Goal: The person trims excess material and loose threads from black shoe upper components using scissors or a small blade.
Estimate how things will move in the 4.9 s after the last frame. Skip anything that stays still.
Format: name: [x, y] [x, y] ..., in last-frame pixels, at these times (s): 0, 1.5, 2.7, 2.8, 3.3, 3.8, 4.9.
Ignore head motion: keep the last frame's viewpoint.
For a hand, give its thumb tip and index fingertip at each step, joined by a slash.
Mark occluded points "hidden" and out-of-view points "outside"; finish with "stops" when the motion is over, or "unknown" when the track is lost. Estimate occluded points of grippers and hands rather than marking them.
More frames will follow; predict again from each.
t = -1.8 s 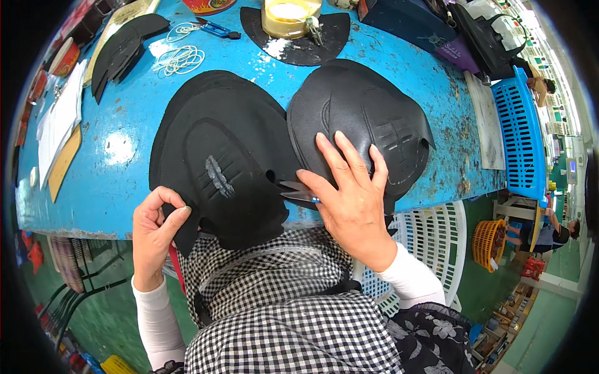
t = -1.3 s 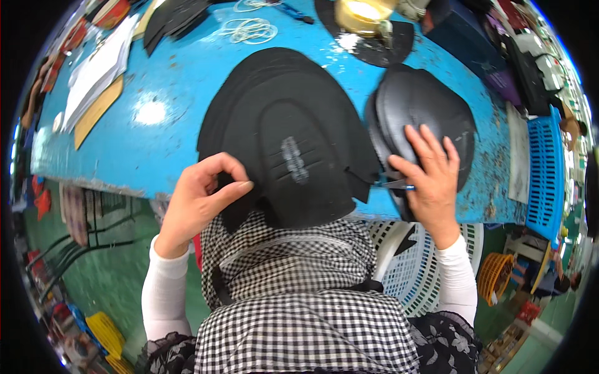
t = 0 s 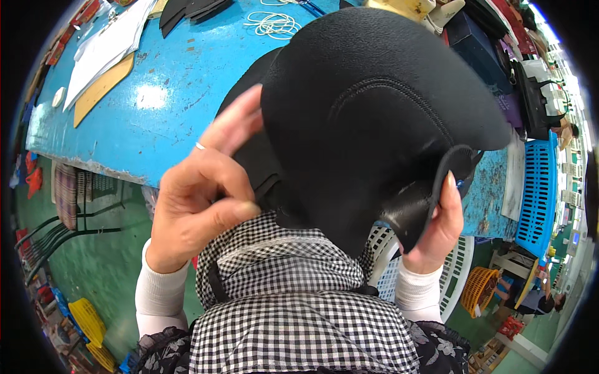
blue-handled thread snips: hidden hidden hidden hidden [414, 174] [400, 146] [354, 138]
long black fabric tape: hidden hidden [219, 182] [200, 156] [244, 102] [323, 146] [309, 130]
black shoe upper: [379, 126] [351, 198] [418, 152] [446, 120] [448, 130] stops
left hand: [256, 216]/[243, 202] [264, 225]/[243, 209] [215, 186]/[215, 177] [189, 162]/[185, 150] [271, 130]/[265, 121] [322, 164]/[320, 159] [298, 141]/[301, 130]
right hand: [444, 175]/[433, 195] [406, 238]/[377, 201] [460, 210]/[451, 151] [473, 181]/[474, 123] [383, 174]/[383, 147] [389, 160]/[391, 152] [352, 145]/[364, 130]

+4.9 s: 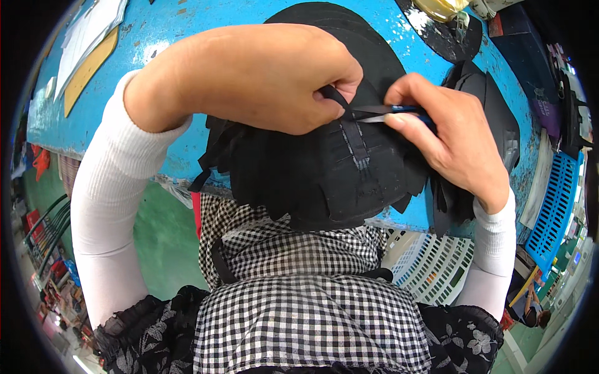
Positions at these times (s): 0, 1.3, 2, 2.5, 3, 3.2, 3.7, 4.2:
blue-handled thread snips: [391, 113] [534, 183] [381, 167] [382, 132] [308, 164] [366, 129] [530, 199] [378, 169]
long black fabric tape: [335, 96] [345, 130] [349, 110] [352, 106] [224, 102] [185, 71] [356, 128] [348, 102]
black shoe upper: hidden [342, 172] [342, 172] [342, 172] [342, 172] [340, 136] [477, 159] [477, 159]
left hand: [320, 108]/[325, 95] [339, 155]/[339, 147] [363, 109]/[338, 101] [363, 113]/[349, 104] [392, 15]/[388, 19] outside [348, 155]/[343, 145] [347, 121]/[338, 97]
right hand: [388, 121]/[404, 105] [523, 188]/[523, 172] [380, 168]/[392, 162] [374, 138]/[394, 127] [336, 168]/[338, 143] [364, 134]/[364, 113] [525, 202]/[524, 187] [389, 169]/[393, 164]

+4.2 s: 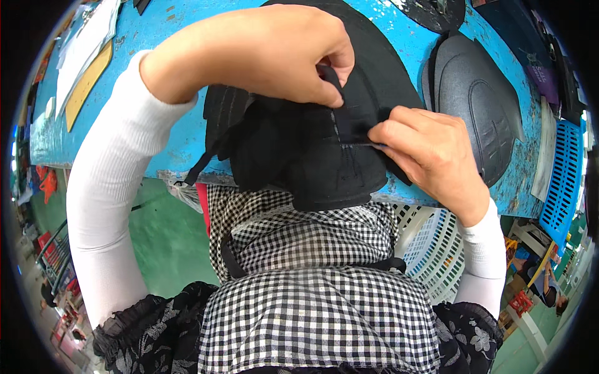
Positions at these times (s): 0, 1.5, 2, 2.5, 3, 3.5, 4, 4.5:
blue-handled thread snips: [374, 145] hidden [486, 157] [417, 158] [370, 159] [368, 118] [314, 149] [341, 169]
long black fabric tape: [331, 79] [170, 122] [331, 120] [337, 127] [334, 98] [333, 95] [247, 37] [186, 114]
black shoe upper: [339, 126] [485, 103] [469, 114] [469, 114] [469, 114] [469, 114] [469, 114] hidden
black shoe upper: hidden [328, 156] [328, 156] [328, 156] [328, 156] [328, 156] [328, 156] [467, 83]
left hand: [333, 99]/[320, 76] [309, 8]/[310, 14] [328, 139]/[325, 131] [331, 140]/[329, 131] [328, 104]/[322, 88] [325, 99]/[321, 85] [267, 45]/[272, 43] [195, 108]/[200, 101]
right hand: [386, 144]/[388, 138] [500, 135]/[502, 104] [478, 166]/[480, 150] [405, 164]/[410, 154] [379, 163]/[375, 152] [366, 128]/[385, 113] [340, 168]/[337, 146] [480, 123]/[485, 98]

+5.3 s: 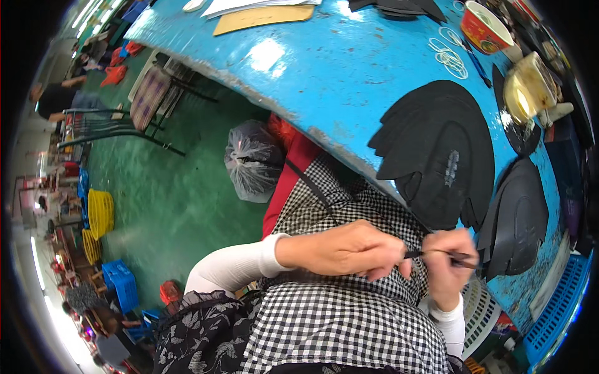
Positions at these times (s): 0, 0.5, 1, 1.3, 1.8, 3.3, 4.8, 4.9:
blue-handled thread snips: [461, 260] [563, 262] [509, 222] [436, 183] [446, 227] [488, 187] [460, 179] [458, 191]
long black fabric tape: [412, 254] [378, 213] [239, 168] [346, 206] [391, 234] [437, 176] [433, 148] [433, 139]
left hand: [397, 255]/[391, 272] [213, 157]/[218, 175] unknown
right hand: [428, 251]/[439, 249] [558, 254]/[551, 249] [510, 197]/[494, 203] [416, 188]/[399, 186] [412, 223]/[403, 228] [477, 189]/[481, 189] [450, 184]/[462, 177] [451, 195]/[460, 185]

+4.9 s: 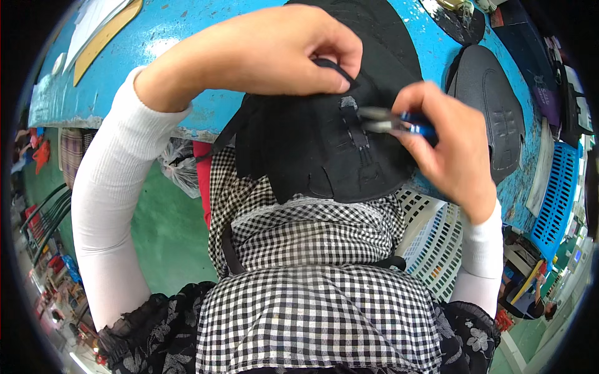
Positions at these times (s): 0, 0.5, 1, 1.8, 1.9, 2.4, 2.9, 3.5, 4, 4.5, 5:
blue-handled thread snips: [397, 123] [461, 107] [541, 167] [380, 116] [391, 110] [398, 102] [383, 92] [428, 88] [533, 167] [370, 155] [383, 108]
long black fabric tape: [333, 68] [218, 44] [346, 96] [347, 84] [343, 82] [338, 64] [341, 69] [178, 69] [327, 97] [326, 83] [334, 78]
black shoe upper: [344, 123] [390, 83] [498, 113] [498, 113] [498, 113] [498, 113] [498, 113] [498, 113] hidden hidden hidden
black shoe upper: hidden [345, 124] [345, 124] [345, 124] [345, 124] [345, 124] [345, 124] [366, 78] [488, 114] stops
left hand: [344, 84]/[337, 71] outside [345, 122]/[342, 115] [333, 92]/[330, 77] [330, 91]/[328, 78] [330, 78]/[334, 66] [331, 81]/[335, 68] outside [322, 119]/[319, 113] [320, 98]/[318, 80] [323, 95]/[322, 83]
right hand: [389, 130]/[397, 115] [438, 122]/[439, 105] [526, 177]/[525, 163] [383, 123]/[392, 111] [391, 116]/[401, 103] [391, 107]/[407, 103] [370, 101]/[389, 87] [417, 109]/[423, 91] [522, 171]/[519, 157] [381, 154]/[384, 145] [372, 121]/[391, 106]

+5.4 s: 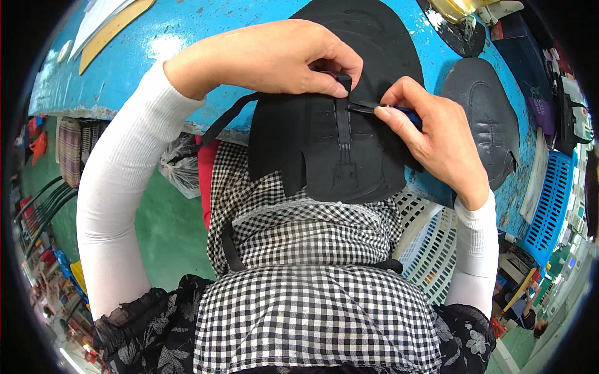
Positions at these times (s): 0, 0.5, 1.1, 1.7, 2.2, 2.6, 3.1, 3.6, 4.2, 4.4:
blue-handled thread snips: [386, 110] [368, 120] [391, 140] [410, 158] [387, 132] [386, 112] [329, 159] [444, 165] [529, 178] [545, 182]
long black fabric tape: [343, 80] [329, 34] [220, 104] [365, 118] [353, 96] [353, 94] [253, 73] [245, 67] [349, 114] [352, 139]
black shoe upper: [339, 123] [339, 123] [511, 128] [484, 120] [484, 120] [484, 120] [484, 120] hidden hidden hidden
black shoe upper: hidden hidden [356, 129] [356, 129] [356, 129] [356, 129] [356, 129] [443, 106] [493, 150] [480, 149]
left hand: [333, 96]/[333, 86] [344, 48]/[340, 49] [374, 59]/[369, 61] [361, 131]/[359, 117] [345, 98]/[338, 87] [346, 104]/[343, 94] [387, 5]/[387, 10] [397, 18]/[387, 17] [347, 144]/[342, 137] [345, 153]/[341, 148]
right hand: [374, 112]/[390, 106] [368, 129]/[372, 110] [519, 159]/[520, 137] [414, 161]/[421, 149] [394, 138]/[399, 127] [381, 119]/[397, 105] [358, 167]/[356, 139] [460, 137]/[447, 154] [522, 190]/[526, 172] [537, 187]/[537, 175]

